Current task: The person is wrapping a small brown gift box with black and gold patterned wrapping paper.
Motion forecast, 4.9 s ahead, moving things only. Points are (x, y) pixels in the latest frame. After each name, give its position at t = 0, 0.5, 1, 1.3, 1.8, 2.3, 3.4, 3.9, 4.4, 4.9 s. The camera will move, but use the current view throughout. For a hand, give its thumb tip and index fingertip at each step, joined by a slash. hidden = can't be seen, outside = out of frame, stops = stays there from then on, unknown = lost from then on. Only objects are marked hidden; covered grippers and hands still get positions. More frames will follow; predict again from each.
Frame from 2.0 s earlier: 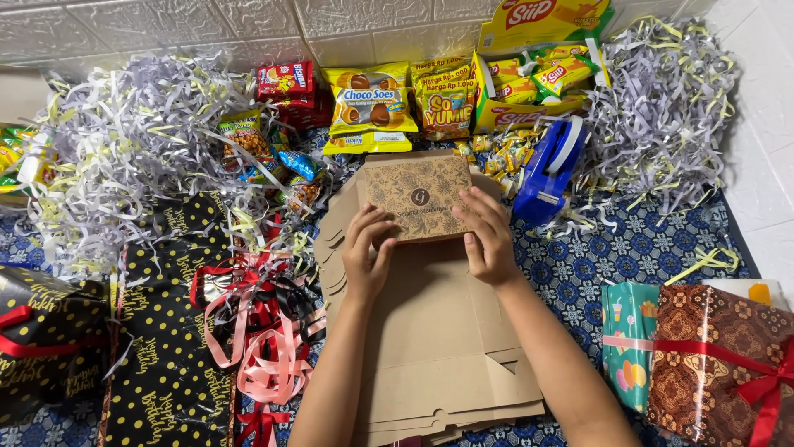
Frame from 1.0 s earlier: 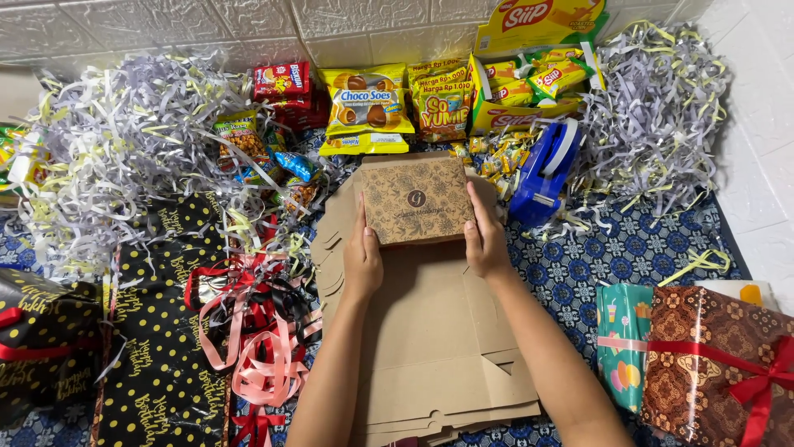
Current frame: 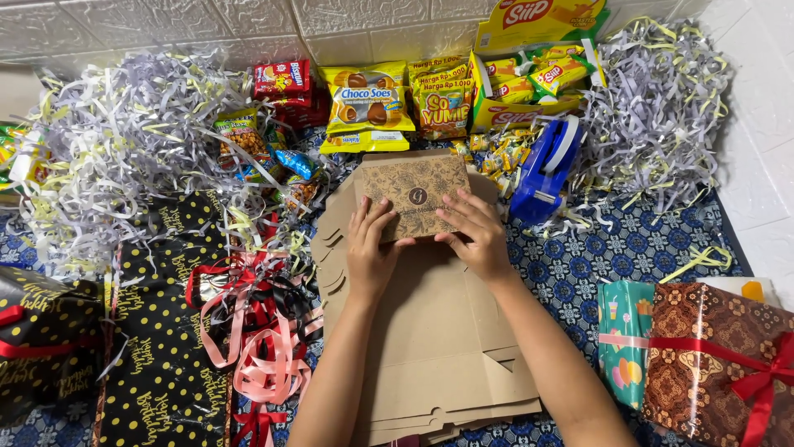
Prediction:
left hand: (419, 240)/(394, 213) (417, 235)/(421, 225) (422, 233)/(420, 226) (422, 232)/(422, 227) (421, 232)/(420, 226) (412, 235)/(419, 227) (369, 227)/(368, 195) (369, 229)/(365, 195) (393, 232)/(383, 200) (415, 240)/(384, 200)
right hand: (432, 236)/(436, 211) (430, 234)/(428, 226) (427, 231)/(426, 226) (428, 231)/(427, 227) (429, 231)/(430, 226) (438, 229)/(433, 227) (465, 220)/(463, 185) (464, 224)/(470, 180) (462, 220)/(447, 198) (438, 233)/(447, 203)

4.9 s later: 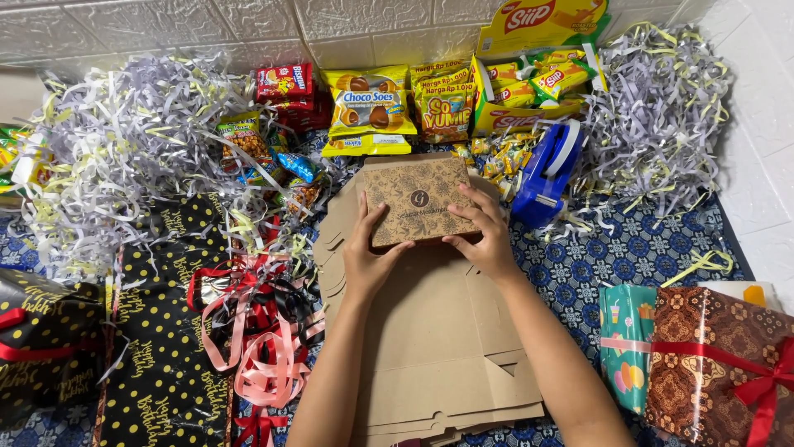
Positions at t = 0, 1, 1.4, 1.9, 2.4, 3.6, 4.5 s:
left hand: (417, 243)/(386, 203) (414, 239)/(408, 220) (410, 236)/(409, 219) (412, 208)/(409, 187) (423, 193)/(415, 163) (388, 199)/(349, 162) (414, 241)/(368, 184)
right hand: (440, 236)/(449, 207) (442, 229)/(433, 226) (444, 229)/(430, 227) (438, 204)/(428, 186) (426, 196)/(418, 166) (452, 190)/(463, 152) (433, 240)/(467, 163)

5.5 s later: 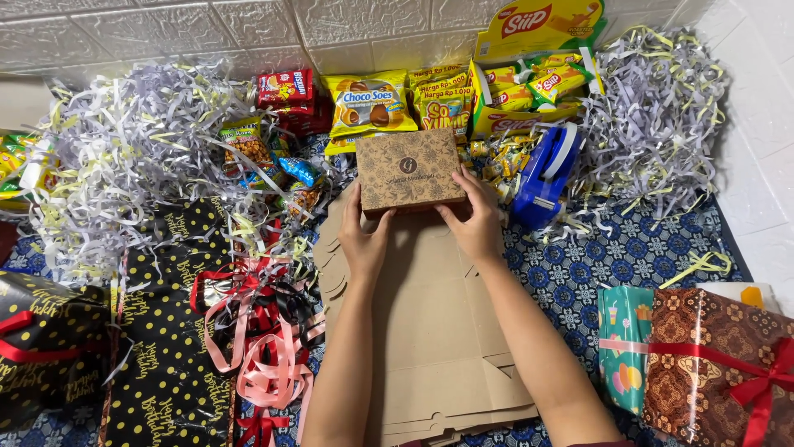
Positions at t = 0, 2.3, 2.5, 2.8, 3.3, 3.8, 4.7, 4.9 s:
black and gold dotted wrapping paper sheet: (171, 327) hidden hidden (267, 248) (369, 248) (397, 286) (399, 279) (392, 274)
right hand: (436, 204)/(454, 172) (462, 195)/(461, 172) (462, 196)/(461, 172) (465, 197)/(466, 184) (425, 234)/(422, 212) (430, 248)/(408, 245) (452, 225)/(438, 211) (455, 222)/(444, 202)

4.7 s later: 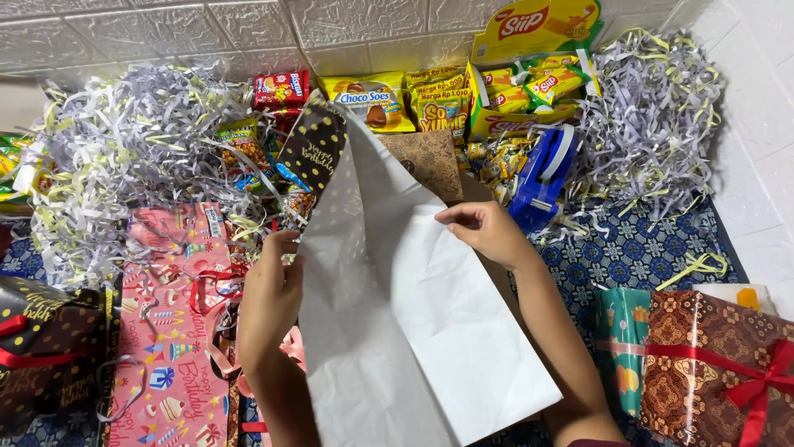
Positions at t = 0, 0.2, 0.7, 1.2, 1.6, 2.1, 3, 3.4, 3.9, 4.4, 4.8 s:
small brown floral gift box: (419, 164) (419, 164) hidden hidden hidden hidden (488, 139) (394, 197) (414, 193) (410, 204) (412, 208)
black and gold dotted wrapping paper sheet: (397, 286) (390, 280) (376, 253) (374, 244) (368, 241) (357, 240) (380, 250) (402, 256) stops
left hand: (297, 262)/(297, 235) (279, 269)/(276, 245) (274, 284)/(260, 275) (275, 256)/(262, 245) (270, 256)/(256, 246) (261, 260)/(247, 249) (289, 238)/(290, 229) (309, 233)/(302, 224) (311, 230)/(306, 219) (332, 229)/(314, 209) (400, 271)/(400, 218)
right hand: (450, 230)/(436, 215) (454, 226)/(442, 207) (467, 221)/(458, 195) (470, 218)/(470, 175) (467, 192)/(463, 175) (451, 208)/(455, 181) (558, 169)/(557, 137) (456, 199)/(450, 175) (476, 200)/(466, 162) (463, 214)/(449, 195) (462, 253)/(454, 226)

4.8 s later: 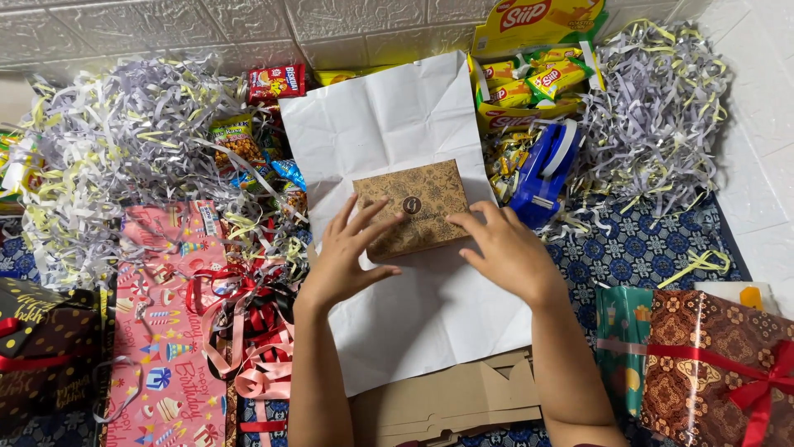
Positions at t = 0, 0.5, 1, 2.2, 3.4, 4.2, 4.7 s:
small brown floral gift box: (412, 207) (415, 204) (415, 205) (406, 180) (406, 180) (406, 180) (383, 185)
black and gold dotted wrapping paper sheet: (407, 255) (409, 249) (411, 254) (404, 219) (401, 211) stops
left hand: (400, 270)/(400, 217) (393, 251)/(416, 227) (395, 252)/(416, 226) (334, 239)/(334, 225) (332, 226)/(303, 199) (406, 230)/(406, 202) (406, 240)/(402, 207)
right hand: (463, 252)/(455, 225) (452, 384)/(421, 341) (442, 364)/(437, 359) (526, 182)/(528, 178) (384, 264)/(377, 225) (434, 242)/(417, 227) (402, 173)/(400, 162)

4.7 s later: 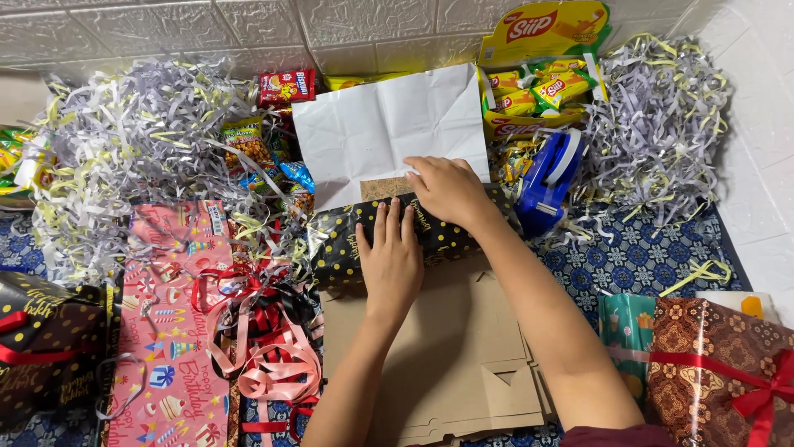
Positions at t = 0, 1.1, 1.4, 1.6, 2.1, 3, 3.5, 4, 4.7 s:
small brown floral gift box: (391, 187) (416, 201) (416, 199) (415, 200) (411, 200) hidden hidden hidden hidden
black and gold dotted wrapping paper sheet: (407, 209) (413, 224) (414, 219) (409, 219) (405, 217) (416, 234) stops
left hand: (412, 242)/(409, 210) (434, 247)/(415, 217) (436, 248)/(414, 215) (436, 249)/(414, 217) (435, 247)/(412, 214) (398, 282)/(401, 267) (313, 234)/(320, 200) (328, 222)/(336, 195) (318, 229)/(330, 196)
right hand: (410, 176)/(408, 165) (498, 207)/(489, 191) (490, 185)/(485, 175) (423, 155)/(420, 128) (396, 142)/(388, 112) (405, 268)/(413, 240) stops

